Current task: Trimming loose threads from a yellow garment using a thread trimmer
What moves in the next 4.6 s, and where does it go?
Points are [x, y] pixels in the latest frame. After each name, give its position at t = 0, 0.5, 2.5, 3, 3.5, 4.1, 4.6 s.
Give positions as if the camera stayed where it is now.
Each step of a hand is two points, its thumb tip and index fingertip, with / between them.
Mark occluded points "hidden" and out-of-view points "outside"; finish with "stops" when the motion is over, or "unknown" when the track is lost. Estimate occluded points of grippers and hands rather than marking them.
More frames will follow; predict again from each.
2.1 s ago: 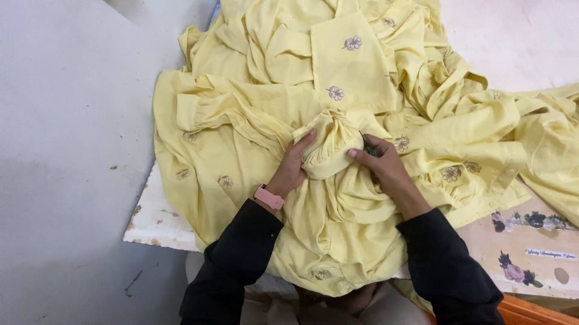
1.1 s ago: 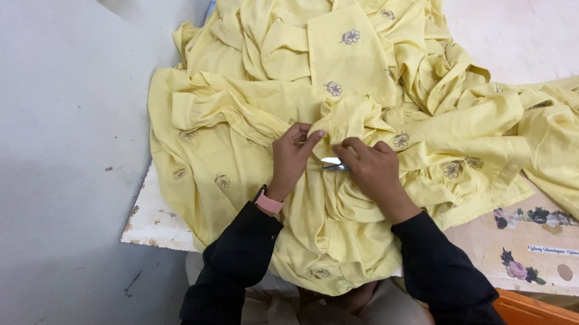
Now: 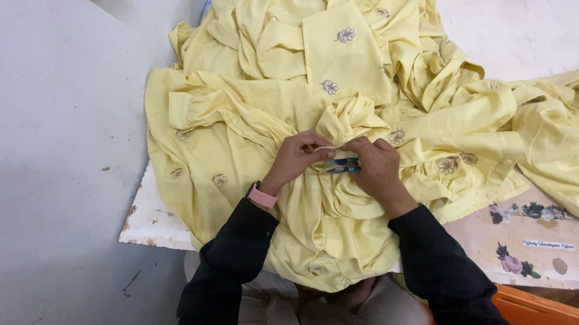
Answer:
yellow embroidered shirt: [335, 190] [331, 184] [378, 162] [391, 162] [396, 167] [384, 163] [418, 146]
teal thread trimmer: [345, 165] [352, 154] hidden [413, 199] [440, 236] [505, 165] [430, 181]
left hand: [336, 156]/[334, 146] [329, 147]/[335, 143] [197, 87]/[164, 65] [367, 160]/[379, 165] [352, 136]/[356, 129] [319, 139]/[325, 133] [431, 146]/[386, 32]
right hand: [347, 154]/[344, 145] [341, 157]/[333, 140] outside [403, 206]/[423, 193] [416, 221]/[425, 209] [478, 141]/[477, 145] [403, 171]/[459, 157]

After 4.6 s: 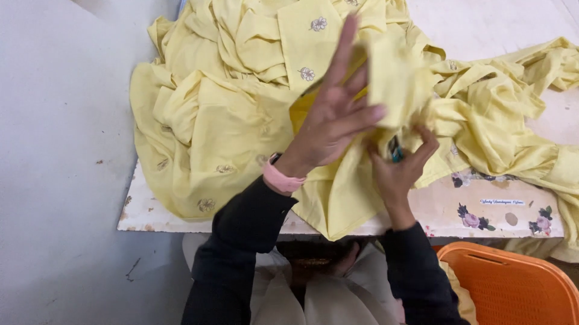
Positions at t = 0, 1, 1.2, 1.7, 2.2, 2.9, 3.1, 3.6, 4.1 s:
yellow embroidered shirt: [380, 117] [388, 106] [370, 115] [366, 107] [362, 112] [364, 113] [363, 110] [361, 109] [359, 104]
teal thread trimmer: [395, 150] [491, 164] [506, 166] [324, 127] [319, 139] [322, 136] [324, 135] [338, 126] [335, 134]
left hand: [382, 112]/[345, 21] [283, 77]/[280, 66] [297, 129]/[290, 99] [293, 138]/[289, 107] [295, 139]/[293, 114] [298, 141]/[298, 114] [298, 140]/[298, 113] [288, 124]/[291, 116] [298, 130]/[280, 105]
right hand: [373, 144]/[417, 127] [524, 183]/[537, 171] [482, 173]/[489, 153] [312, 134]/[320, 119] [313, 143]/[315, 130] [315, 141]/[315, 128] [317, 139]/[318, 129] [325, 128]/[333, 116] [331, 140]/[331, 127]

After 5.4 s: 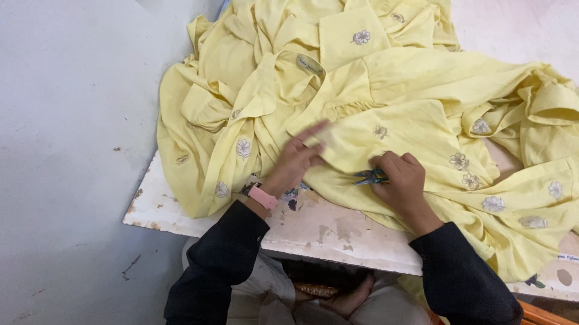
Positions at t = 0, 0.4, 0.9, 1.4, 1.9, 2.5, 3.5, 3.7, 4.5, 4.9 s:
yellow embroidered shirt: [403, 135] [405, 137] [403, 135] [400, 133] [403, 131] [403, 129] [391, 133] [391, 132] [392, 128] [397, 135]
teal thread trimmer: [371, 177] [369, 179] [363, 182] [362, 163] [357, 163] [372, 169] [358, 164] [357, 164] [383, 173] [385, 213]
left hand: [323, 144]/[324, 119] [339, 156]/[328, 114] [339, 157]/[338, 128] [335, 152]/[329, 124] [338, 154]/[331, 123] [331, 150]/[334, 131] [334, 162]/[339, 141] [335, 161]/[339, 139] [311, 136]/[310, 115] [356, 193]/[358, 164]
right hand: [370, 171]/[371, 163] [373, 170]/[371, 164] [347, 181]/[349, 164] [354, 168]/[357, 152] [354, 163]/[355, 157] [379, 166]/[375, 161] [352, 168]/[356, 155] [351, 168]/[356, 155] [388, 172]/[388, 162] [394, 206]/[392, 203]

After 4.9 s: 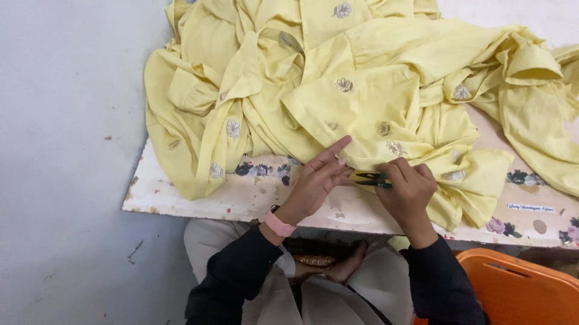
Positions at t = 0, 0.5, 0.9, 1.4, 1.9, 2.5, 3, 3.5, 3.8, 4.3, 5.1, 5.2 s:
yellow embroidered shirt: [380, 104] [385, 117] [389, 116] [387, 111] [387, 111] [386, 114] [386, 115] [380, 113] [380, 116] [379, 117] [376, 110] [382, 107]
teal thread trimmer: [373, 180] [374, 186] [374, 186] [408, 179] [394, 201] [386, 193] [407, 197] [382, 212] [399, 216] [378, 204] [418, 196] [423, 190]
left hand: [343, 161]/[345, 135] [352, 177]/[356, 155] [355, 177]/[360, 154] [334, 150]/[323, 120] [356, 177]/[363, 152] [359, 183]/[367, 156] [362, 180]/[361, 147] [364, 189]/[360, 157] [354, 187]/[353, 160] [355, 190]/[354, 165] [321, 143]/[313, 122] [334, 141]/[321, 119]
right hand: [381, 173]/[379, 169] [376, 186]/[379, 179] [373, 186]/[377, 179] [407, 171]/[406, 167] [381, 200]/[390, 187] [384, 191]/[388, 183] [385, 195]/[395, 171] [395, 195]/[390, 200] [376, 214]/[386, 197] [373, 204]/[377, 195] [391, 188]/[400, 179] [391, 181]/[402, 175]

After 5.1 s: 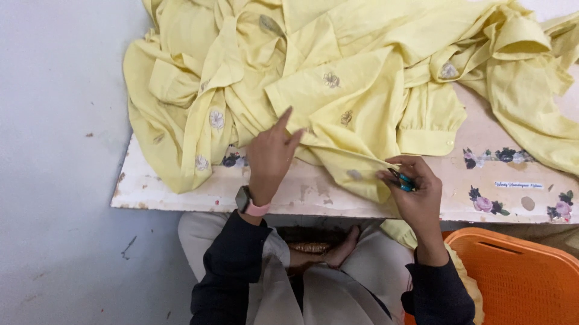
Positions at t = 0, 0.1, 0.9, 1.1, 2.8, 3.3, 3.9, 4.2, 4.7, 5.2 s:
yellow embroidered shirt: [357, 95] [363, 91] [370, 94] [368, 97] [388, 116] [388, 121] [374, 117] [363, 121] [359, 115] [364, 114]
teal thread trimmer: [403, 181] [407, 174] [408, 158] [407, 155] hidden hidden [457, 153] [394, 158] [375, 156] [445, 157]
left hand: [304, 132]/[295, 110] [316, 129]/[302, 107] [386, 175]/[386, 167] [381, 168]/[392, 153] [290, 123]/[292, 112] [287, 122]/[287, 126] [361, 153]/[364, 146] [356, 153]/[353, 153] [361, 143]/[360, 142] [384, 151]/[383, 146]
right hand: [376, 174]/[385, 164] [375, 166]/[386, 160] [405, 155]/[403, 152] [397, 148]/[408, 140] unknown

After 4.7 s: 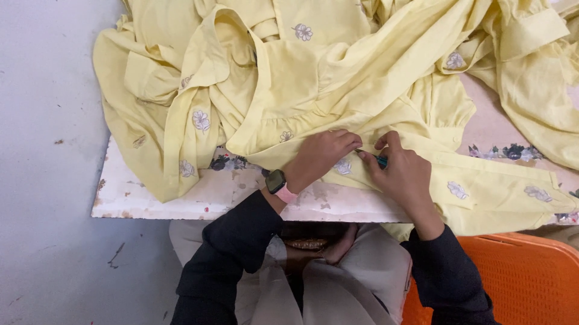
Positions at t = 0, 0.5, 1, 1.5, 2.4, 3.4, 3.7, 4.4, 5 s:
yellow embroidered shirt: [357, 113] [363, 112] [367, 109] [372, 108] [408, 125] [421, 130] [409, 126] [392, 127] [381, 128]
teal thread trimmer: [375, 158] [451, 161] [419, 159] [422, 161] outside outside [558, 119] [401, 170] [386, 180]
left hand: [360, 145]/[358, 143] [384, 153]/[383, 148] [394, 142]/[390, 139] [395, 145]/[394, 133] [319, 129]/[320, 125] [296, 145]/[277, 155] [295, 134]/[312, 122] [362, 164]/[337, 138] [353, 175]/[327, 139]
right hand: [364, 155]/[381, 149] [429, 143]/[432, 141] [403, 160]/[416, 155] [404, 160]/[421, 147] outside outside [524, 88]/[530, 107] [366, 154]/[373, 141] [385, 161]/[369, 162]

